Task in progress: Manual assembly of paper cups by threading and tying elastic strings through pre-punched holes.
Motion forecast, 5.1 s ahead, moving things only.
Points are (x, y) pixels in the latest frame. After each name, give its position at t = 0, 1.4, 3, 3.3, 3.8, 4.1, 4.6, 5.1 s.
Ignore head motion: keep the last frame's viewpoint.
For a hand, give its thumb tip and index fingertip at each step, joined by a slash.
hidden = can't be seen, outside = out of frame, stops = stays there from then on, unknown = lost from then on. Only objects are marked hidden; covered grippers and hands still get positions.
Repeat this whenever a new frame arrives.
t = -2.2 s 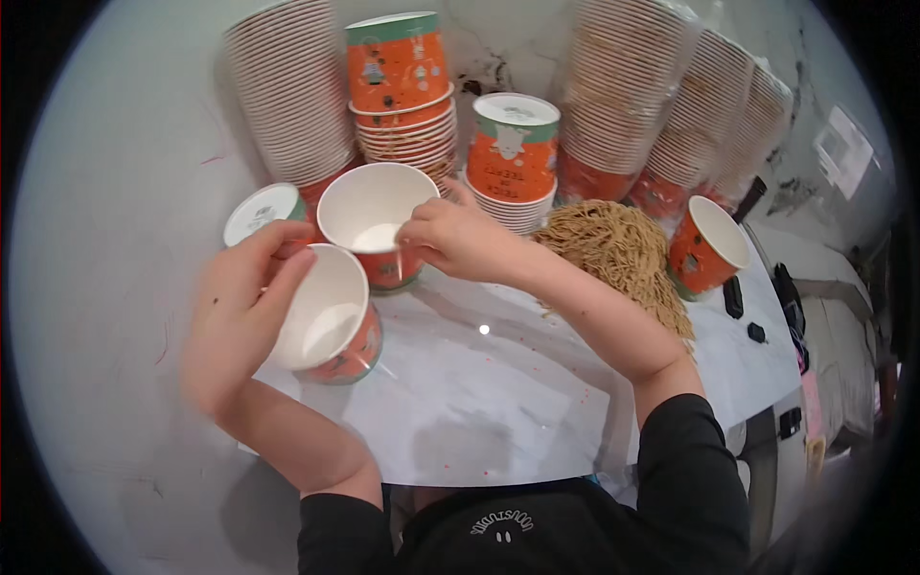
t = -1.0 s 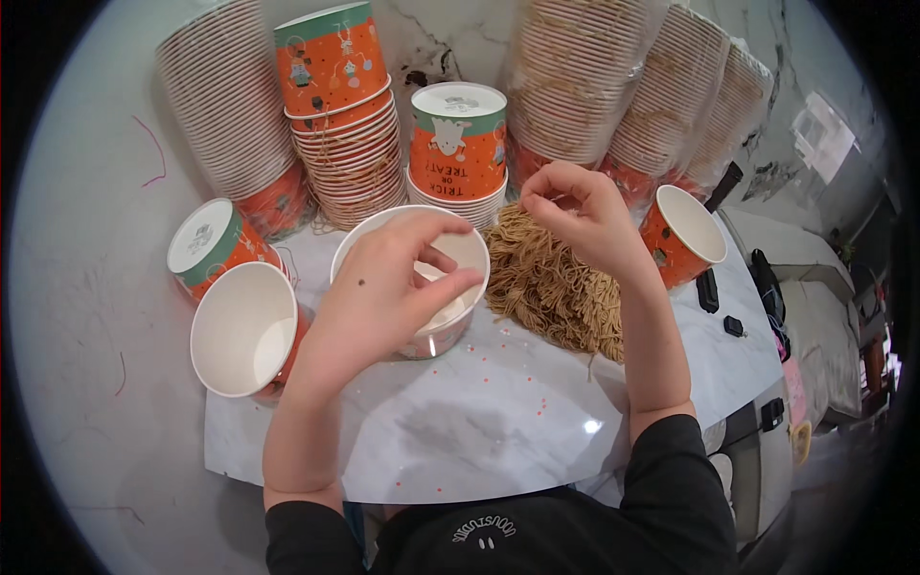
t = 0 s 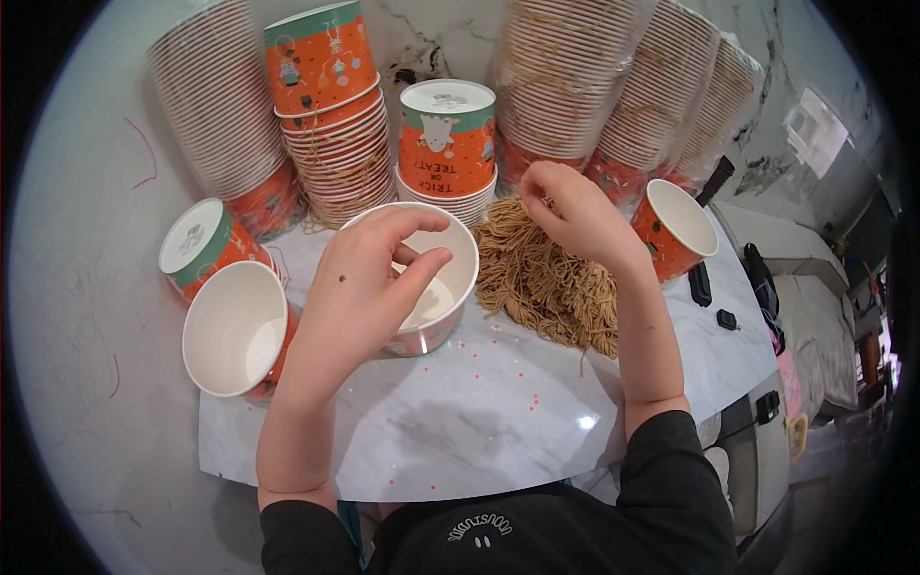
orange Halloween paper cup: (413, 279) (446, 314) (442, 324) (455, 320) (482, 336) (499, 356) (503, 440) (475, 383)
tan elastic string: (548, 204) (463, 254) (490, 292) (493, 255) (468, 271) (472, 272) (443, 338) (380, 313)
left hand: (444, 254)/(441, 225) (438, 263)/(448, 241) (465, 268)/(467, 272) (455, 264)/(449, 262) (446, 264)/(434, 262) (456, 258)/(445, 255) (423, 199)/(454, 184) (357, 239)/(341, 231)
right hand: (532, 198)/(533, 191) (474, 250)/(476, 236) (492, 263)/(492, 249) (522, 251)/(517, 233) (481, 280)/(471, 253) (485, 288)/(480, 273) (458, 385)/(450, 376) (439, 305)/(431, 299)

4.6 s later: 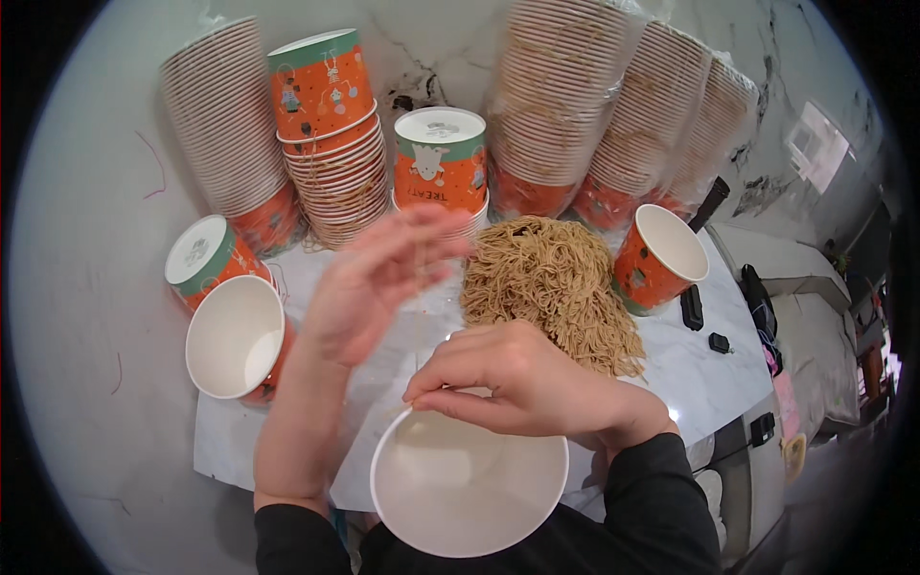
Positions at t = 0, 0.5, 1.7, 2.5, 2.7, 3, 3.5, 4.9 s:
orange Halloween paper cup: (470, 457) (452, 402) (433, 420) (422, 415) (424, 422) (417, 423) (414, 424) (410, 427)
tan elastic string: (417, 359) (366, 333) (370, 325) (371, 337) (364, 346) (365, 340) (362, 344) (372, 335)
left hand: (403, 229)/(435, 213) (346, 262)/(332, 254) (370, 334)/(381, 315) (366, 342)/(368, 331) (354, 332)/(362, 331) (350, 329)/(360, 331) (353, 336)/(356, 332) (368, 336)/(372, 325)
right hand: (429, 404)/(423, 395) (419, 328)/(413, 322) (395, 324)/(393, 324) (393, 349)/(387, 337) (380, 358)/(376, 336) (375, 365)/(375, 339) (381, 345)/(375, 338) (384, 345)/(377, 335)

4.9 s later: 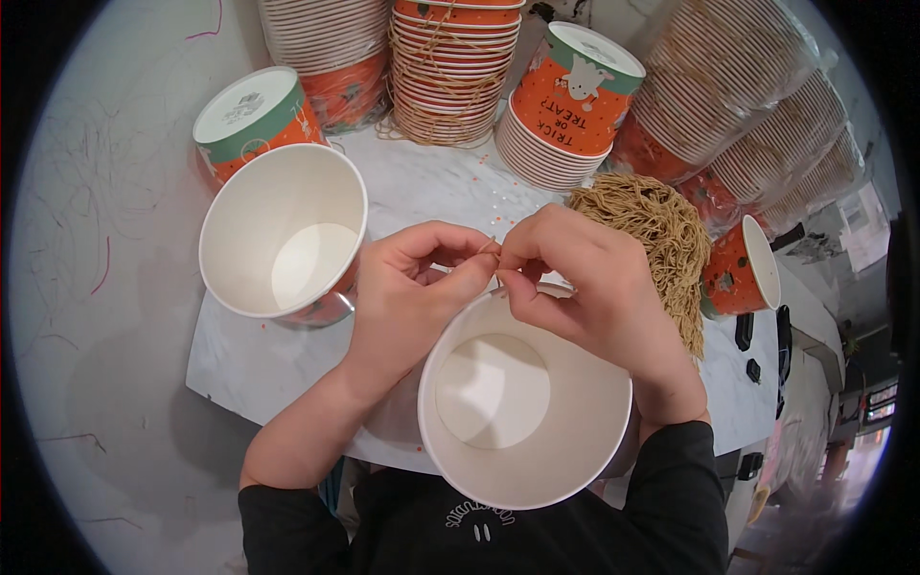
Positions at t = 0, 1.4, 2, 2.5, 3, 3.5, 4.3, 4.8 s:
orange Halloween paper cup: (522, 394) (520, 392) (517, 390) (517, 388) (515, 389) (507, 386) (494, 366) (478, 352)
tan elastic string: (497, 264) (496, 257) (499, 256) (502, 265) (480, 257) (480, 263) (522, 231) (507, 95)
left hand: (487, 262)/(492, 250) (488, 249)/(480, 232) (476, 264)/(477, 253) (487, 255)/(487, 260) (461, 239)/(462, 244) (489, 224)/(490, 212) (508, 179)/(497, 164) (372, 106)/(359, 110)
right hand: (514, 282)/(518, 269) (513, 259)/(509, 254) (517, 253)/(515, 259) (513, 261)/(513, 255) (524, 283)/(532, 274) (498, 270)/(494, 238) (676, 117)/(637, 105) (735, 119)/(711, 111)

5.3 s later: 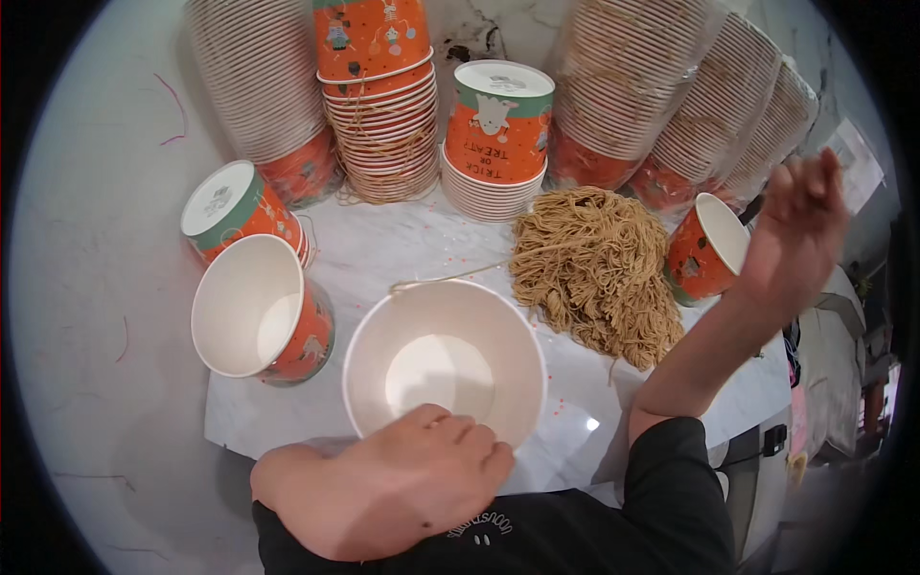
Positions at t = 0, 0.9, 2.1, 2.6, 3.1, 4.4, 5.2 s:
orange Halloween paper cup: (444, 371) (457, 292) (467, 285) (471, 285) (470, 286) (507, 330) (489, 372)
tan elastic string: (482, 269) (472, 242) (484, 244) (488, 254) (487, 265) (493, 261) (445, 254)
left hand: (458, 493)/(480, 463) (429, 274)/(447, 218) (451, 284)/(456, 253) (461, 283)/(472, 233) (463, 241)/(475, 234) (490, 262)/(483, 247) (446, 237)/(442, 217)
right hand: (834, 180)/(816, 138) (499, 242)/(495, 226) (505, 241)/(501, 227) (515, 244)/(508, 232) (512, 253)/(508, 239) (523, 261)/(517, 244) (483, 265)/(476, 255)

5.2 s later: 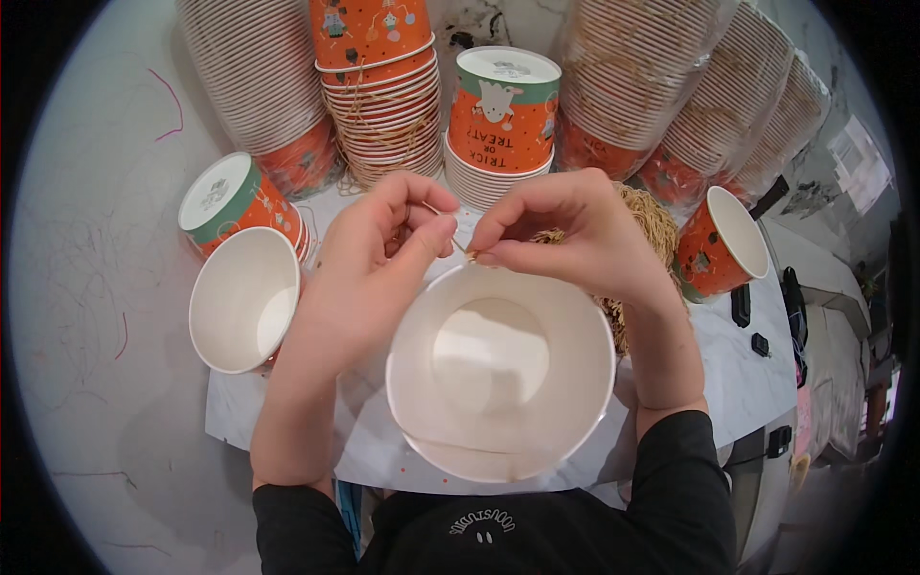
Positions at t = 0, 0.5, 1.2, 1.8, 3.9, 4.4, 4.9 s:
orange Halloween paper cup: (499, 367) (486, 350) (484, 344) (485, 346) (494, 365) (491, 364) (490, 351)
tan elastic string: (457, 244) (440, 385) (445, 357) (446, 357) (444, 357) (440, 362) (447, 357)
left hand: (457, 226)/(455, 206) (413, 265)/(410, 249) (428, 252)/(424, 245) (425, 254)/(430, 249) (473, 241)/(465, 258) (467, 240)/(472, 257) (463, 231)/(469, 241)
right hand: (496, 256)/(489, 246) (454, 244)/(450, 237) (451, 243)/(438, 208) (466, 253)/(449, 219) (491, 256)/(491, 244) (495, 258)/(494, 244) (487, 255)/(499, 236)

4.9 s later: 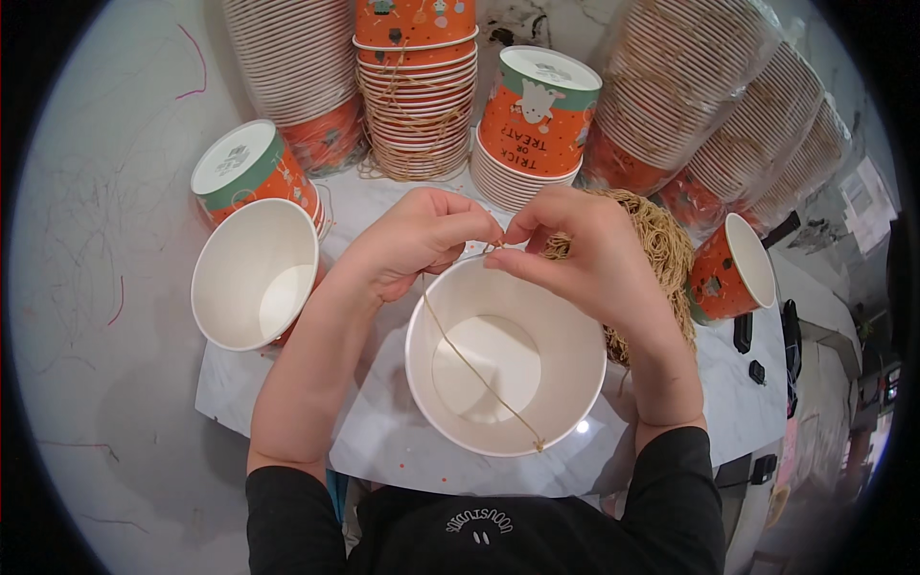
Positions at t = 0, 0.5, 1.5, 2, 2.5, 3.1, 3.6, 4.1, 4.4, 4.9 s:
orange Halloween paper cup: (505, 354) (504, 352) (503, 347) (504, 348) (503, 346) (509, 341) (502, 346) (502, 339) (497, 336) (495, 332)
tan elastic string: (460, 356) (460, 353) (463, 350) (462, 348) (465, 351) (476, 343) (458, 362) (465, 334) (455, 335) (455, 330)
left hand: (488, 229)/(493, 240) (483, 223)/(490, 236) (475, 226)/(472, 229) (478, 222)/(478, 228) (487, 213)/(485, 213) (488, 213)/(486, 209) (484, 211)/(487, 209) (486, 211)/(484, 198) (479, 212)/(477, 199) (479, 211)/(470, 199)
right hand: (512, 256)/(526, 239) (512, 246)/(519, 231) (500, 249)/(505, 234) (499, 244)/(506, 235) (502, 238)/(511, 226) (508, 235)/(513, 221) (503, 227)/(509, 217) (504, 209)/(510, 204) (500, 210)/(508, 208) (492, 219)/(492, 216)

